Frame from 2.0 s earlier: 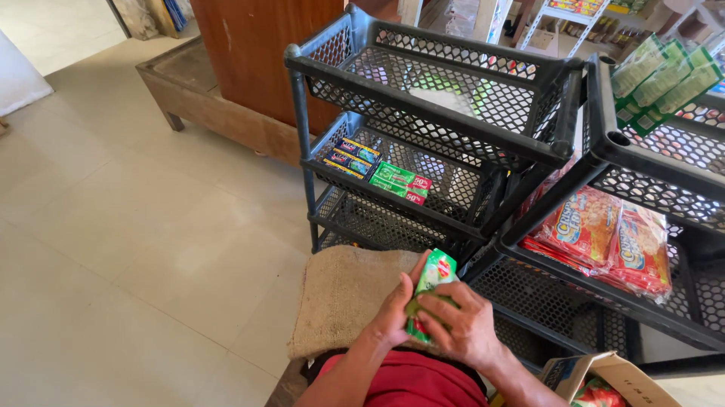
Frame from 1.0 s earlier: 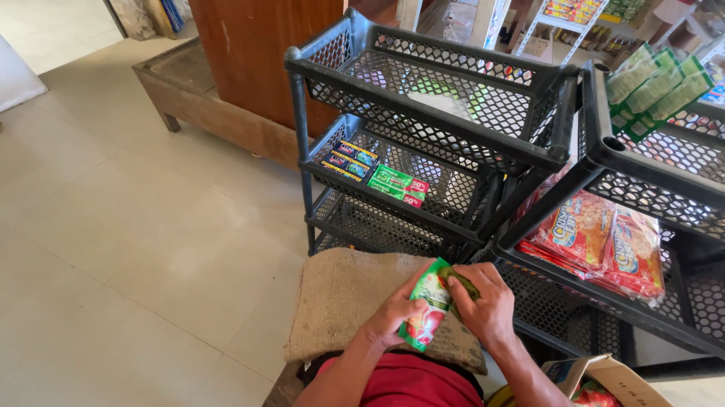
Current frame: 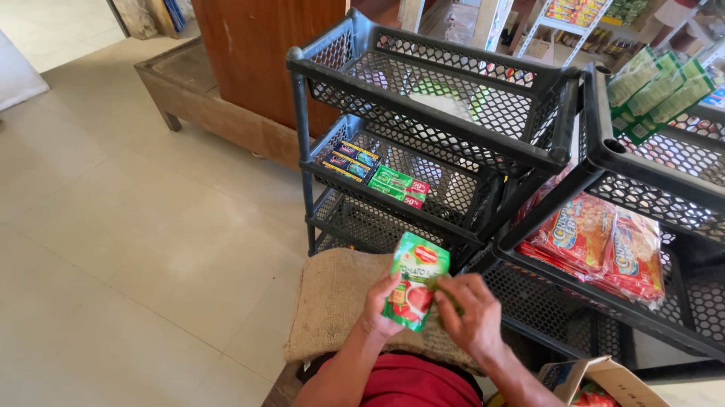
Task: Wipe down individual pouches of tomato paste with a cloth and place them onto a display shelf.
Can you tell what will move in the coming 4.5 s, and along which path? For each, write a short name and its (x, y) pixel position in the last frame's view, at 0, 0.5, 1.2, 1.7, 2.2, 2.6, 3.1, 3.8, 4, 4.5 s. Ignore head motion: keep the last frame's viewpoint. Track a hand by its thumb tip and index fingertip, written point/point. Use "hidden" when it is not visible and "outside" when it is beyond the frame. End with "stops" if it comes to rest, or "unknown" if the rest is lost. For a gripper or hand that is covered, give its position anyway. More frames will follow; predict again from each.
green tomato paste pouch: (415, 280) (409, 286) (420, 296) (421, 296) (421, 297) (428, 320) (431, 318) (414, 299) (419, 293) (435, 291)
olive green cloth: (447, 296) (451, 271) (456, 274) (454, 276) (453, 281) (437, 287) (448, 278) (441, 280) (445, 274) (414, 316)
left hand: (403, 279)/(419, 252) (384, 278)/(403, 262) (392, 267)/(428, 270) (402, 269)/(435, 271) (400, 267)/(434, 275) (418, 283)/(445, 292) (419, 280)/(451, 290) (400, 267)/(431, 271) (404, 270)/(429, 275) (416, 272)/(438, 286)
right hand: (440, 293)/(440, 281) (446, 267)/(448, 259) (450, 272)/(451, 262) (451, 274)/(452, 263) (448, 280)/(448, 268) (434, 291)/(434, 275) (444, 279)/(447, 265) (439, 285)/(441, 273) (438, 281)/(440, 270) (407, 327)/(404, 315)

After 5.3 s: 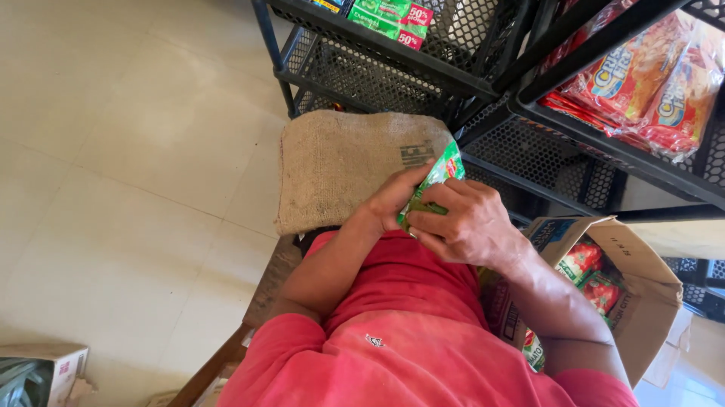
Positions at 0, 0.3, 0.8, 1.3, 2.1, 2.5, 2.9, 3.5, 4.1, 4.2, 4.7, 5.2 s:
green tomato paste pouch: (436, 179) (424, 183) (381, 129) (387, 122) (404, 110) (410, 113) (416, 116) (428, 117) (425, 114) (430, 116) (394, 120) (437, 138)
olive green cloth: (425, 207) (456, 167) (457, 194) (424, 218) (449, 184) (472, 170) (473, 171) (464, 167) (456, 176) (461, 175) (436, 195) (418, 187)
left hand: (432, 153)/(441, 174) (424, 145)/(442, 161) (352, 110)/(374, 92) (392, 142)/(353, 77) (430, 151)/(425, 121) (444, 163)/(434, 130) (448, 162)/(432, 129) (435, 157)/(431, 117) (403, 148)/(407, 122) (408, 152)/(398, 111) (368, 117)/(394, 104) (417, 143)/(431, 110)
right hand: (411, 224)/(415, 218) (441, 165)/(447, 163) (431, 185)/(436, 181) (417, 184)/(416, 187) (434, 171)/(441, 161) (467, 147)/(464, 141) (476, 145)/(470, 147) (465, 148)/(462, 154) (460, 156)/(455, 162) (466, 154)/(460, 159) (429, 179)/(430, 179) (411, 185)/(415, 169)

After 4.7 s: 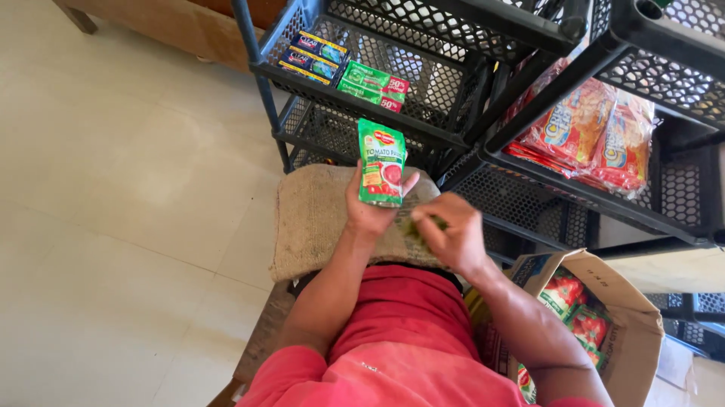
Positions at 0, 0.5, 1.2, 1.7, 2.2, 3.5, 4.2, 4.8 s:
green tomato paste pouch: (382, 163) (420, 177) (425, 213) (400, 186) (400, 192) (409, 201) (415, 214) (409, 210)
olive green cloth: (421, 226) (405, 218) (450, 182) (412, 232) (445, 187) (446, 177) (440, 181) (438, 180)
left hand: (359, 161)/(381, 149) (402, 181)/(414, 154) (413, 196)/(427, 170) (371, 180)/(401, 175) (372, 177)/(406, 170) (389, 183)/(416, 185) (405, 193)/(421, 177) (395, 191)/(419, 174)
right hand: (415, 212)/(415, 212) (399, 217)/(402, 203) (437, 171)/(439, 168) (400, 233)/(401, 216) (434, 183)/(438, 170) (432, 180)/(439, 166) (428, 183)/(433, 169) (431, 178)/(434, 166)

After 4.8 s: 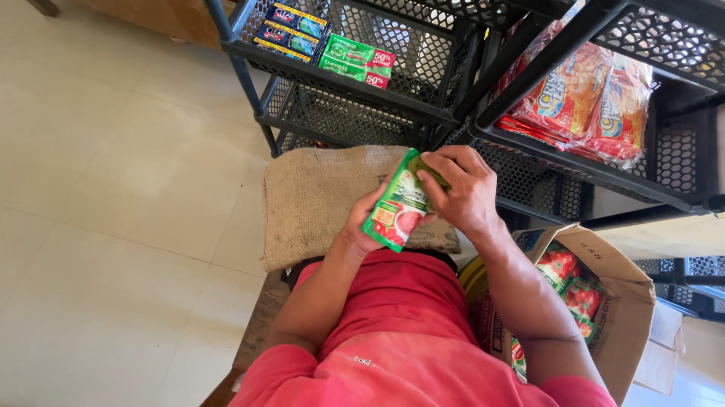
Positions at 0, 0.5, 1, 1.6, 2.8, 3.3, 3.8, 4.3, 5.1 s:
green tomato paste pouch: (401, 203) (407, 220) (398, 205) (403, 212) (399, 220) (383, 199) (383, 190) (375, 183) (408, 194)
olive green cloth: (427, 172) (422, 179) (424, 174) (429, 174) (419, 191) (435, 189) (424, 185) (419, 192) (449, 211)
left hand: (385, 184)/(409, 166) (395, 194)/(417, 177) (386, 183)/(402, 161) (397, 187)/(406, 163) (393, 197)/(410, 173) (357, 172)/(395, 169) (348, 174)/(383, 164) (339, 168)/(374, 154) (371, 176)/(395, 174)
right hand: (420, 170)/(423, 158) (416, 176)/(418, 165) (414, 174)/(415, 162) (413, 180)/(415, 177) (409, 191)/(410, 188) (422, 181)/(425, 179) (416, 179)/(417, 178) (410, 190)/(411, 183) (437, 177)/(438, 169)

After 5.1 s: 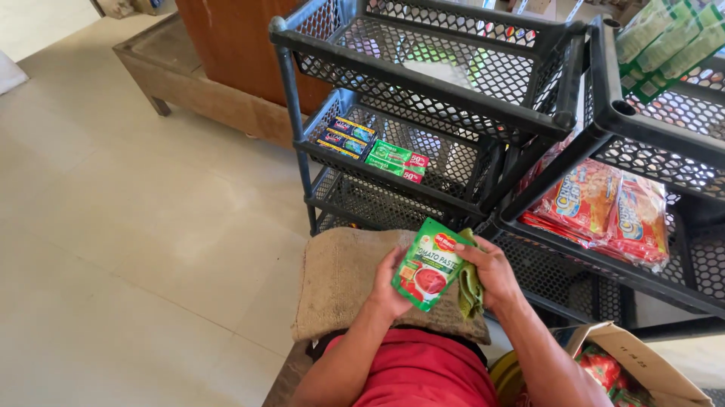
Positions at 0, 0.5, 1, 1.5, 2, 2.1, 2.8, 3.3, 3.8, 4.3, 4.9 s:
green tomato paste pouch: (431, 265) (419, 265) (417, 247) (410, 260) (410, 256) (406, 268) (411, 278) (408, 261) (404, 276) stops
olive green cloth: (468, 283) (419, 293) (457, 239) (419, 244) (404, 257) (418, 235) (428, 234) (395, 284) (413, 261) (420, 248) (419, 248)
left hand: (398, 246)/(420, 246) (406, 261)/(427, 257) (404, 246)/(419, 234) (404, 248)/(416, 222) (393, 248)/(410, 224) (394, 252)/(414, 229) (392, 245)/(408, 229) (391, 245)/(407, 229) (394, 248)/(410, 232) (395, 251)/(412, 233) (384, 250)/(403, 232)
right hand: (457, 250)/(458, 244) (421, 296)/(416, 280) (450, 234)/(468, 219) (411, 253)/(412, 249) (397, 265)/(400, 256) (417, 246)/(421, 237) (424, 240)/(426, 233) (396, 288)/(391, 278) (412, 263)/(408, 254) (414, 254)/(417, 248) (418, 254)/(423, 252)

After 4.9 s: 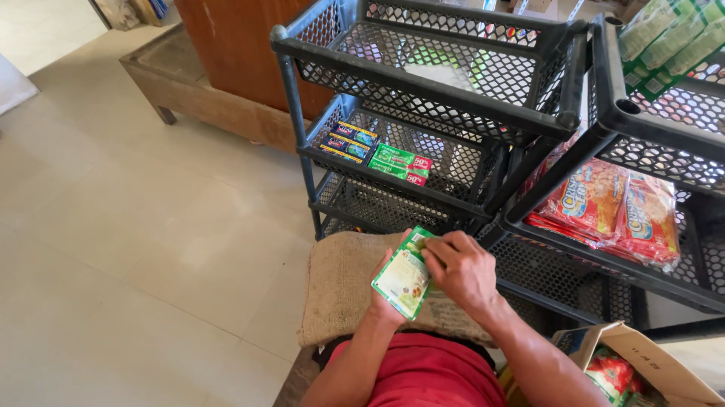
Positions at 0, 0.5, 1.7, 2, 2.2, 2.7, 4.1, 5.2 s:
green tomato paste pouch: (407, 274) (405, 260) (400, 253) (404, 257) (405, 256) (406, 251) (419, 269) (418, 277)
olive green cloth: (421, 246) (424, 246) (434, 250) (448, 241) (455, 237) (421, 270) (457, 246) (443, 234)
left hand: (386, 249)/(405, 230) (382, 236)/(403, 216) (367, 237)/(393, 228) (370, 238)/(400, 230) (373, 238)/(403, 231) (373, 229)/(405, 227) (394, 236)/(431, 235) (406, 251)/(430, 233)
right hand: (421, 253)/(426, 250) (422, 255)/(425, 247) (428, 259)/(431, 252) (443, 246)/(447, 242) (449, 241)/(453, 237) (424, 277)/(425, 269) (451, 251)/(454, 246) (436, 239)/(440, 234)

